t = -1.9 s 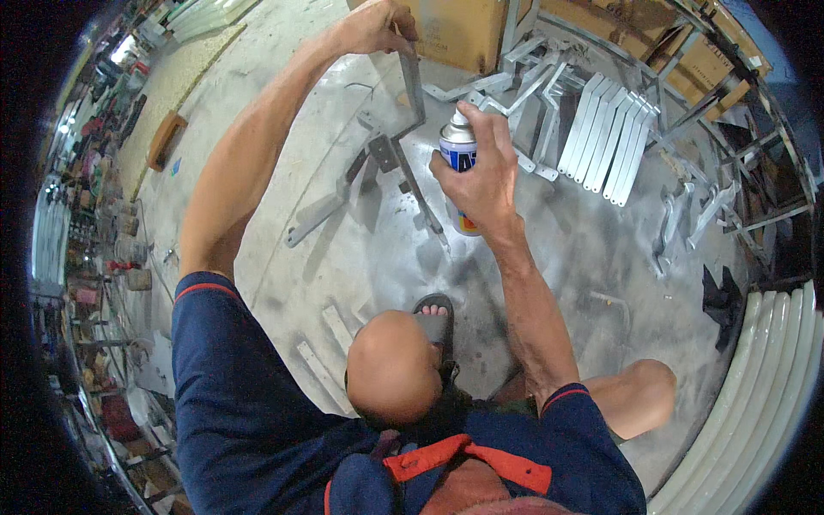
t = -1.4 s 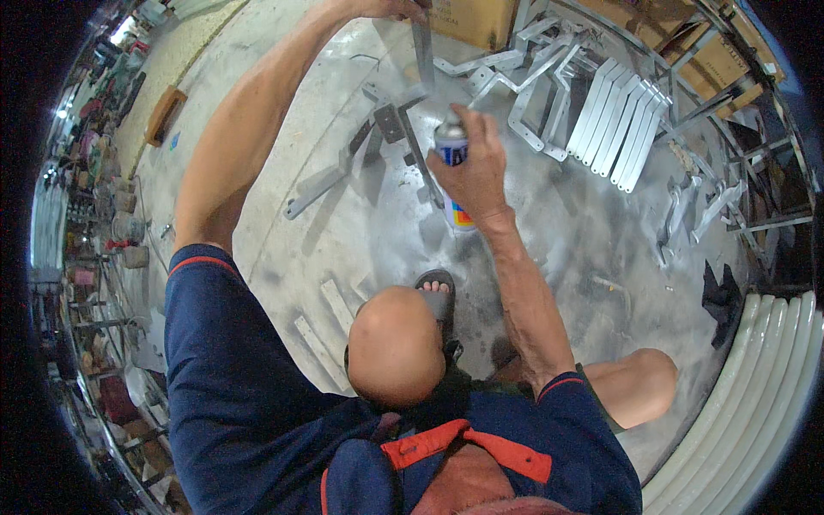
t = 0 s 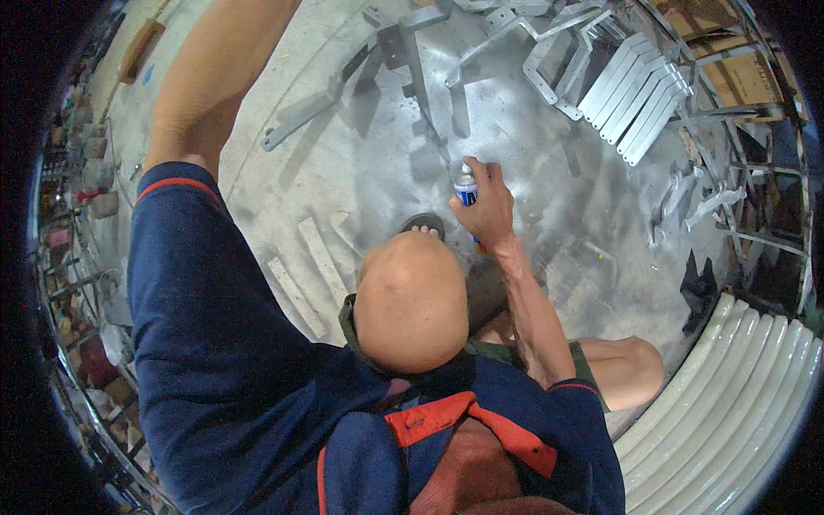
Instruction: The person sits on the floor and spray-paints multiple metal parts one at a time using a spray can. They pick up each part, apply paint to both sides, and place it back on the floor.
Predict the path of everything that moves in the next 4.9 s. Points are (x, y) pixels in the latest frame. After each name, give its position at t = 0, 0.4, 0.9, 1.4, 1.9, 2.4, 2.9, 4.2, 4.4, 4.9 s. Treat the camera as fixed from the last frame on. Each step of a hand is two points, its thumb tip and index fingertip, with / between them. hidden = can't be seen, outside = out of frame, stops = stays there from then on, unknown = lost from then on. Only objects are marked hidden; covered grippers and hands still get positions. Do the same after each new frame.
spray paint can: (470, 202) (485, 117) (447, 103) (441, 87) (437, 81) (422, 122) (433, 171) (478, 172) (482, 168) (443, 208)
bent metal bracket with mounting plate: (404, 32) (391, 36) (384, 41) (387, 39) (387, 34) (381, 42) (382, 39) (346, 81) (345, 87) (357, 110)
left hand: outside outside outside outside outside outside outside outside outside (263, 26)/(251, 27)
right hand: (456, 193)/(469, 155) (459, 102)/(500, 51) (420, 79)/(443, 18) (411, 70)/(438, 6) (406, 76)/(430, 16) (399, 118)/(411, 63) (421, 170)/(423, 121) (467, 155)/(500, 132) (470, 148)/(504, 124) (430, 186)/(457, 153)

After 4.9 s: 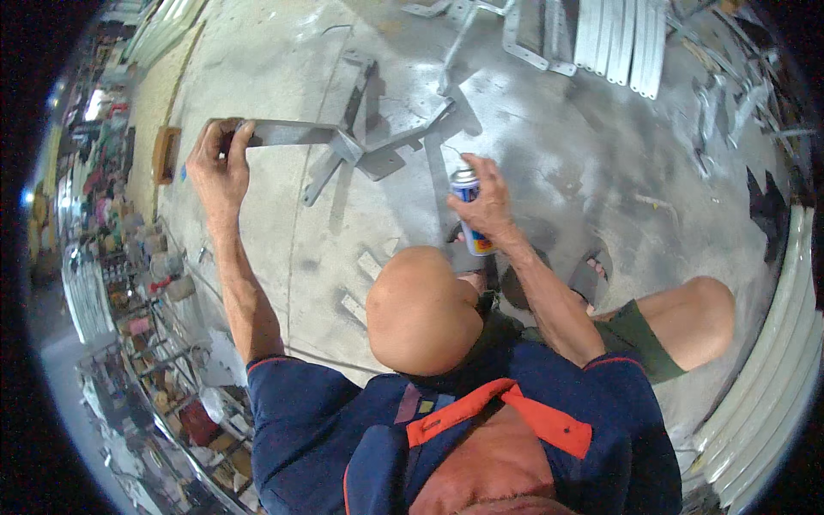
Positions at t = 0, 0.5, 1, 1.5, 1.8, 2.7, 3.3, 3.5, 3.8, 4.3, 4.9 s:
spray paint can: (471, 209) (458, 122) (419, 51) (423, 91) (396, 43) (472, 115) (452, 100) (479, 148) (439, 114) (458, 163) (482, 180)
bent metal bracket with mounting plate: (353, 152) (351, 103) (382, 61) (391, 51) (387, 51) (388, 44) (375, 46) (371, 51) (363, 50) (362, 51) (345, 60)
left hand: (244, 119)/(237, 123) outside outside outside outside outside (254, 6)/(241, 23) (250, 9)/(238, 27) (244, 15)/(233, 32) (239, 24)/(230, 40) (223, 42)/(221, 53)
right hand: (453, 192)/(466, 154) (426, 108)/(444, 44) (369, 35)/outside (397, 86)/(386, 18) (370, 44)/outside (442, 103)/(448, 50) (432, 94)/(440, 43) (452, 134)/(454, 88) (423, 125)/(420, 73) (445, 163)/(436, 123) (462, 168)/(469, 126)

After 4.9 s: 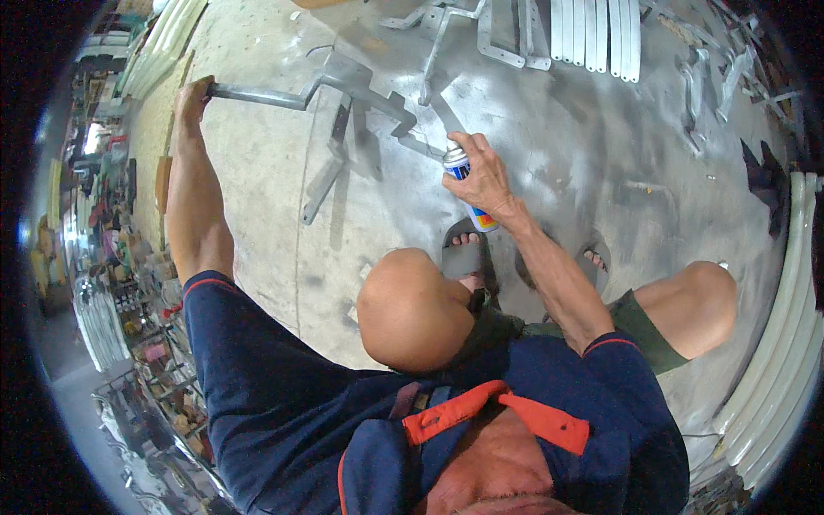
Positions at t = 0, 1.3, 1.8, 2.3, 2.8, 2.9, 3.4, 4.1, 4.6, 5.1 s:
spray paint can: (467, 184) (421, 128) (367, 82) (313, 57) (368, 71) (385, 83) (401, 106) (387, 97) (441, 159) (478, 181)
bent metal bracket with mounting plate: (330, 80) (328, 63) (302, 82) (265, 51) (322, 54) (330, 58) (334, 58) (330, 61) (332, 58) (346, 36)
left hand: (211, 75)/(210, 86) (229, 40)/(228, 52) (201, 88)/(200, 106) (221, 35)/(226, 57) (227, 29)/(231, 52) (224, 31)/(230, 55) (203, 57)/(210, 80) (194, 71)/(197, 95) (213, 43)/(214, 62) outside
right hand: (446, 174)/(449, 133) (395, 119)/(398, 63) (340, 87)/(334, 32) (292, 73)/(256, 25) (354, 72)/(328, 27) (367, 82)/(345, 37) (377, 104)/(381, 59) (365, 94)/(374, 49) (423, 152)/(428, 113) (460, 160)/(478, 124)

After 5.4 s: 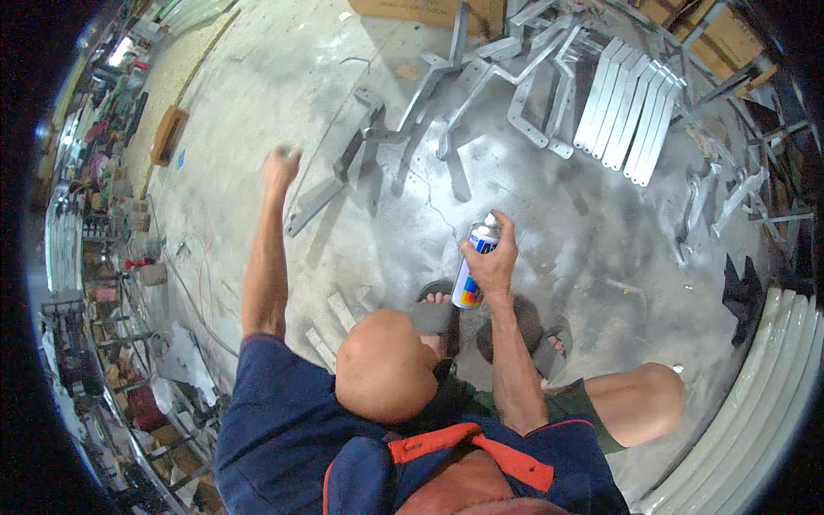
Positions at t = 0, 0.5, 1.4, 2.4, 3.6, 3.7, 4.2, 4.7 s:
spray paint can: (476, 261) (477, 259) (426, 194) (416, 193) (364, 106) (360, 114) (365, 142) (361, 148)
bent metal bracket with mounting plate: (342, 165) (355, 163) (309, 106) (304, 92) (314, 95) (313, 95) (312, 94) (308, 91)
left hand: (302, 151)/(284, 151) (284, 216)/(283, 217) (302, 2)/(288, 9) outside outside stops
right hand: (468, 241)/(496, 212) (467, 236)/(494, 207) (403, 178)/(422, 123) (392, 177)/(410, 120) (342, 95)/(348, 35) (338, 105)/(340, 48) (346, 135)/(343, 84) (340, 135)/(333, 88)

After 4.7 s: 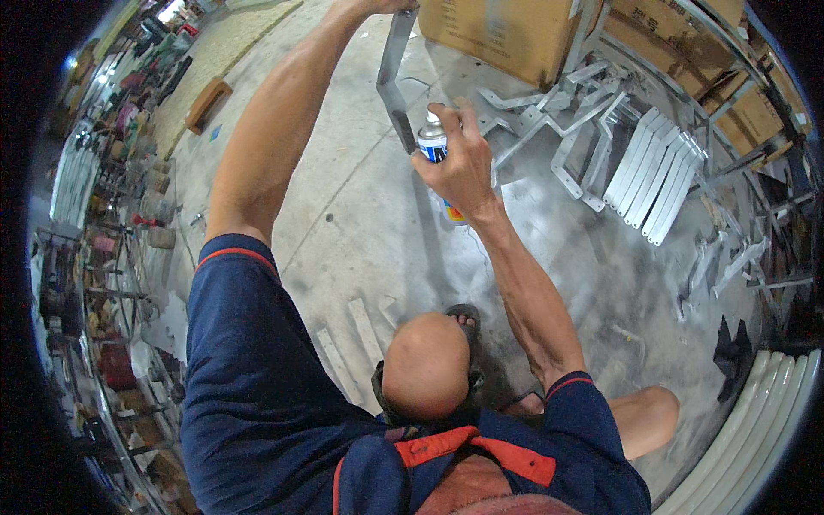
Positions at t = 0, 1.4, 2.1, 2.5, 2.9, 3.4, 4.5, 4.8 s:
spray paint can: (442, 164) (440, 191) (475, 205) (479, 195) (498, 151) (497, 105) (471, 143) (473, 120)
bent metal bracket with mounting plate: (391, 98) (379, 111) (387, 103) (403, 65) (433, 55) stops
left hand: (409, 6)/(404, 1) (369, 1)/(368, 1) outside outside outside outside (424, 1)/outside outside
right hand: (424, 146)/(432, 103) (428, 184)/(438, 149) (462, 188)/(485, 160) (467, 180)/(491, 147) (480, 137)/(507, 94) (477, 91)/(502, 43) (456, 118)/(474, 81) (458, 105)/(479, 71)

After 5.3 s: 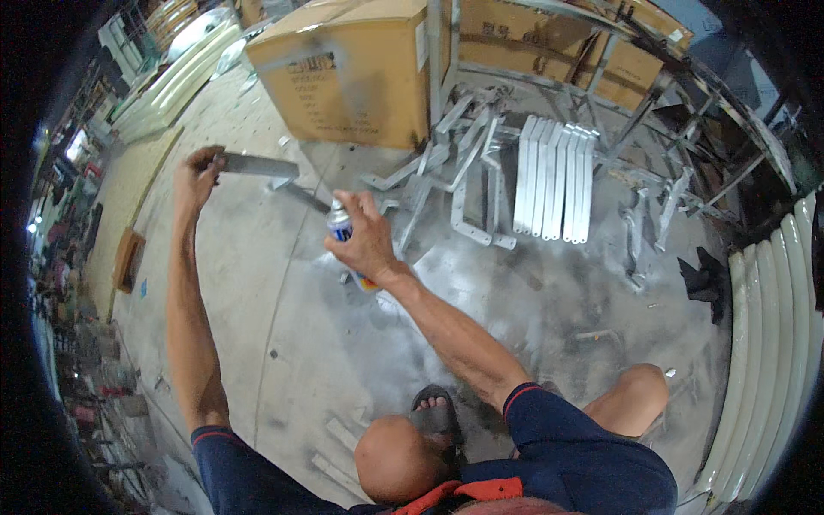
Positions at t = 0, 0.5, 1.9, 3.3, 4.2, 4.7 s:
spray paint can: (349, 242) (352, 260) (363, 237) (353, 250) (373, 301) (382, 289)
bent metal bracket with mounting plate: (286, 182) (260, 211) (321, 184) (293, 183) stops
left hand: (219, 159)/(222, 150) (196, 186)/(194, 181) (221, 150)/(226, 142) (191, 175)/(195, 170) (188, 187)/(193, 180) (188, 191)/(196, 183)
right hand: (332, 234)/(338, 192) (333, 255)/(341, 213) (347, 236)/(360, 195) (340, 261)/(344, 224) (356, 294)/(360, 262) (364, 277)/(374, 243)

